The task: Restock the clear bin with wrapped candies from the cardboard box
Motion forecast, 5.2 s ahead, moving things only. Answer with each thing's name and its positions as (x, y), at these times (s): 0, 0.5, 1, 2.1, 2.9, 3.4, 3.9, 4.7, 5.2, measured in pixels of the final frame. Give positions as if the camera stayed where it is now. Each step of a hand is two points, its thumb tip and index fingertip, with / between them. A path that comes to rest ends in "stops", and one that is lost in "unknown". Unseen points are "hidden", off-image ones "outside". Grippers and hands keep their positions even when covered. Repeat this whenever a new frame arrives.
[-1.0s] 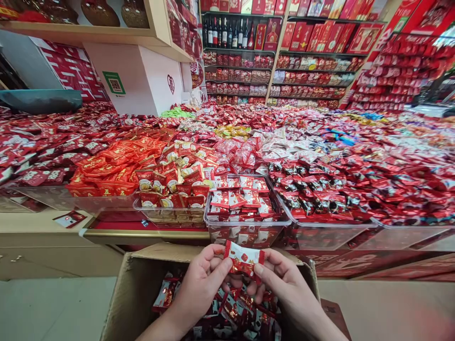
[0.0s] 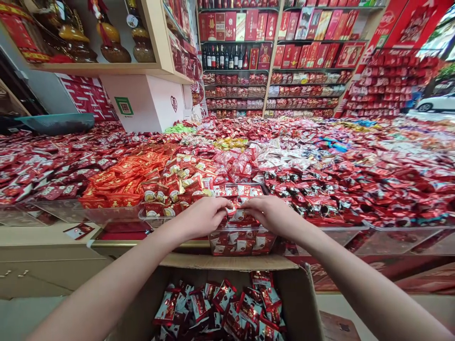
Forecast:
red and white wrapped candy: hidden hidden hidden hidden hidden (231, 313) (241, 300) (262, 277) (252, 289)
left hand: (226, 212)/(236, 212) (227, 214)/(235, 215) (230, 216)/(236, 219) (206, 321)/(219, 293) (200, 319)/(217, 290) (231, 329)/(236, 307) (221, 237)/(229, 229) (262, 270)/(267, 252) (246, 284)/(257, 263)

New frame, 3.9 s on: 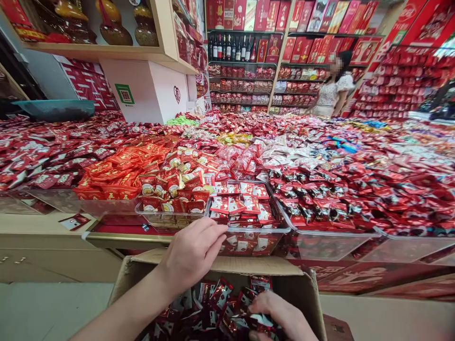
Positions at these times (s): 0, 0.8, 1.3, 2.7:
red and white wrapped candy: (241, 306) (265, 285) (254, 297) (251, 220)
left hand: (222, 238)/(230, 230) (266, 277)/(271, 257) (247, 291)/(261, 269) (235, 226)/(241, 224)

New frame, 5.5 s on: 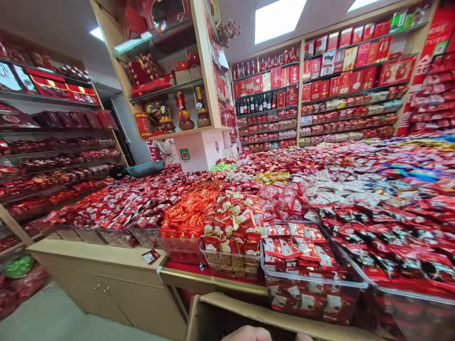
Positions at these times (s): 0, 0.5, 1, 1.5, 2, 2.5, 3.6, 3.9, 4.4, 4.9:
red and white wrapped candy: hidden hidden (301, 320) (294, 263) (286, 278) (287, 274) (275, 281) (280, 276) (280, 299) (279, 288)

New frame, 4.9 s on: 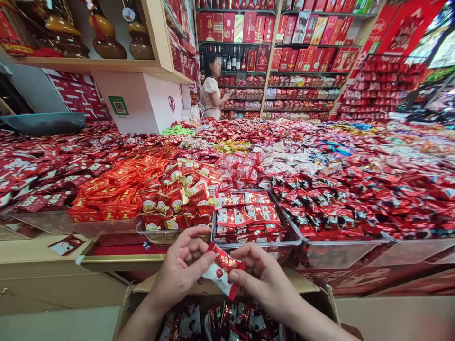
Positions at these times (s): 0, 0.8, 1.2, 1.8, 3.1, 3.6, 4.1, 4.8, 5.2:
red and white wrapped candy: (223, 270) (221, 283) (241, 222) (224, 230) stops
red and white wrapped candy: hidden hidden hidden hidden hidden hidden (252, 324) (270, 279) (270, 288)
left hand: (214, 252)/(209, 233) (216, 288)/(218, 273) (212, 256)/(212, 250) (212, 252)/(213, 255) outside/(259, 307) unknown
right hand: (230, 274)/(233, 265) (228, 296)/(226, 280) (254, 224)/(255, 220) (232, 225)/(239, 228) (287, 290)/(286, 291) (283, 294)/(280, 292) (268, 336)/(258, 308) (272, 278)/(269, 260) (283, 285)/(284, 285)

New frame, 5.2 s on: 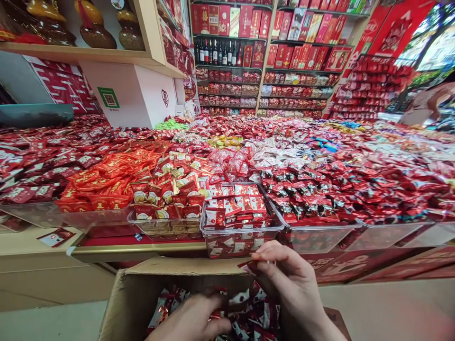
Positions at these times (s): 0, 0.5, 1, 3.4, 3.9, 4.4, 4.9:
red and white wrapped candy: (249, 266) (231, 240) (240, 203) (233, 220) hidden hidden hidden
red and white wrapped candy: hidden hidden hidden hidden (241, 233) (243, 216) (240, 224)
red and white wrapped candy: hidden hidden hidden hidden (219, 243) (219, 250) (224, 260)
left hand: (230, 320)/(233, 310) (232, 248)/(234, 230) (203, 246)/(208, 234) unknown
right hand: (261, 264)/(262, 263) (244, 251)/(240, 231) (248, 203)/(246, 201) (246, 217)/(243, 220) (239, 248)/(227, 223) (243, 215)/(242, 208) (249, 207)/(240, 217)

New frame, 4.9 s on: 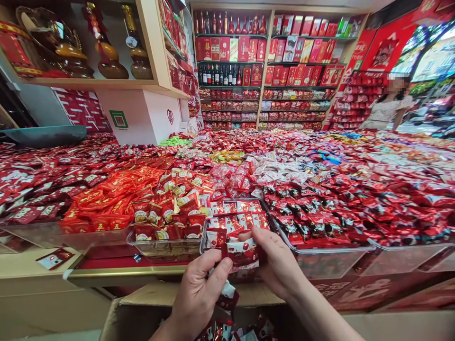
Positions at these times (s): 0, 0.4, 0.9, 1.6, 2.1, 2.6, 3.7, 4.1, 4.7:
red and white wrapped candy: (243, 249) (243, 252) (257, 220) (258, 236) (255, 240) (254, 241) hidden hidden hidden
red and white wrapped candy: (227, 291) (208, 276) (192, 263) (193, 266) (192, 266) (194, 267) (224, 244) (234, 251) (279, 208)
left hand: (230, 261)/(239, 263) (224, 266)/(235, 248) (197, 250)/(198, 242) (200, 253)/(201, 249) (200, 253)/(201, 249) (197, 252)/(201, 247) (221, 248)/(216, 232) (229, 255)/(225, 243) (274, 239)/(272, 240)
right hand: (252, 230)/(244, 240) (257, 226)/(243, 241) (268, 215)/(263, 212) (261, 229)/(256, 231) (260, 235)/(256, 239) (259, 237)/(257, 241) (236, 243)/(236, 255) (248, 243)/(252, 258) (292, 204)/(288, 200)

